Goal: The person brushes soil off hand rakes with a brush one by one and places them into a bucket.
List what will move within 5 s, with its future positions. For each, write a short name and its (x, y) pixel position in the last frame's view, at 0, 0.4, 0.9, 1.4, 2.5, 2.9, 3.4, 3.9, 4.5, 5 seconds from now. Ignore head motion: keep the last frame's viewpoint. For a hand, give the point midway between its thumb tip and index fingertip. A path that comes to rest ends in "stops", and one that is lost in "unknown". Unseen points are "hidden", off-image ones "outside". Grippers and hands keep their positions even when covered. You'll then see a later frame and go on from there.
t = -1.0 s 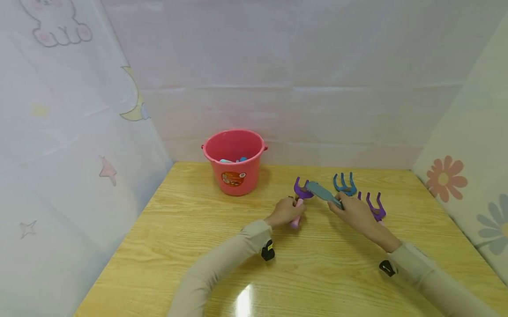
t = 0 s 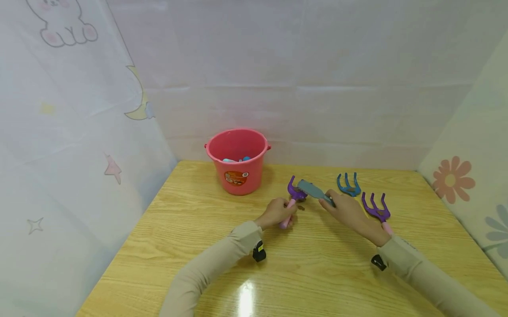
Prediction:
purple hand rake with pink handle: (293, 202) (293, 202) (293, 201) (292, 201) (289, 199) (288, 196) (285, 186) (285, 176) (280, 163) (267, 151)
left hand: (301, 212) (301, 213) (301, 212) (300, 212) (298, 209) (296, 205) (292, 197) (293, 184) (288, 170) (274, 160)
right hand: (328, 202) (328, 203) (328, 203) (332, 201) (338, 206) (338, 207) (336, 207) stops

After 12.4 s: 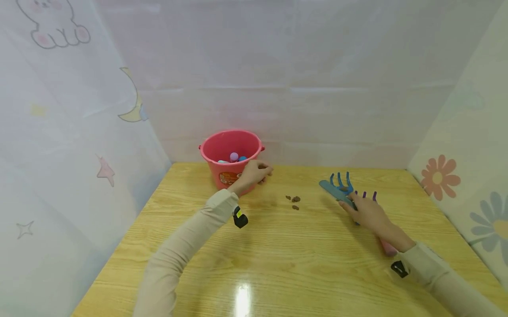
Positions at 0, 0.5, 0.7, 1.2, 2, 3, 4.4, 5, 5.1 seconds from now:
gray-blue brush: (340, 195) (344, 194) (344, 194) (347, 192) (355, 190) (361, 188) stops
left hand: (279, 171) (284, 177) (286, 179) (289, 185) (301, 192) (315, 203) (353, 218) (358, 222) (359, 222)
right hand: (351, 206) (355, 205) (354, 205) (357, 201) (365, 192) (369, 193) (372, 190) stops

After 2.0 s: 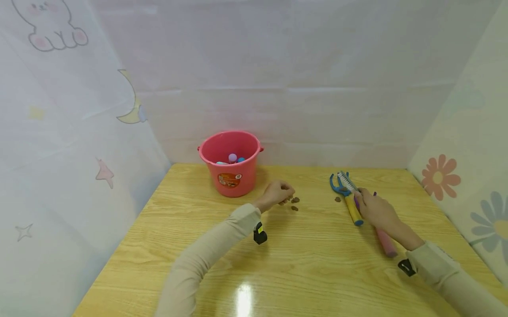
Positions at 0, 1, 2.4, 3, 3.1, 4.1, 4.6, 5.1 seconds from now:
gray-blue brush: (354, 190) (360, 188) stops
left hand: (300, 193) (314, 204) (352, 219) (358, 222) stops
right hand: (365, 192) (368, 194) (371, 191) stops

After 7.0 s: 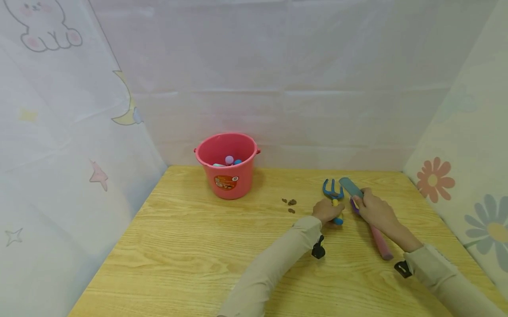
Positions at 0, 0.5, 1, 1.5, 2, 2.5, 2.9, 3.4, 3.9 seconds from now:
gray-blue brush: (356, 193) (353, 193) (350, 193) (345, 194) (340, 193) (334, 192) (334, 193) (330, 194) (320, 196)
blue hand rake with yellow handle: (335, 202) (331, 201) (325, 200) (318, 198) (308, 194) (299, 193) (293, 193) (286, 198) (283, 200)
left hand: (346, 211) (341, 211) (335, 211) (326, 209) (317, 206) (307, 205) (299, 206) (292, 211) (289, 213)
right hand: (366, 194) (363, 195) (361, 195) (355, 195) (349, 194) (343, 194) (343, 194) (339, 198) (328, 200)

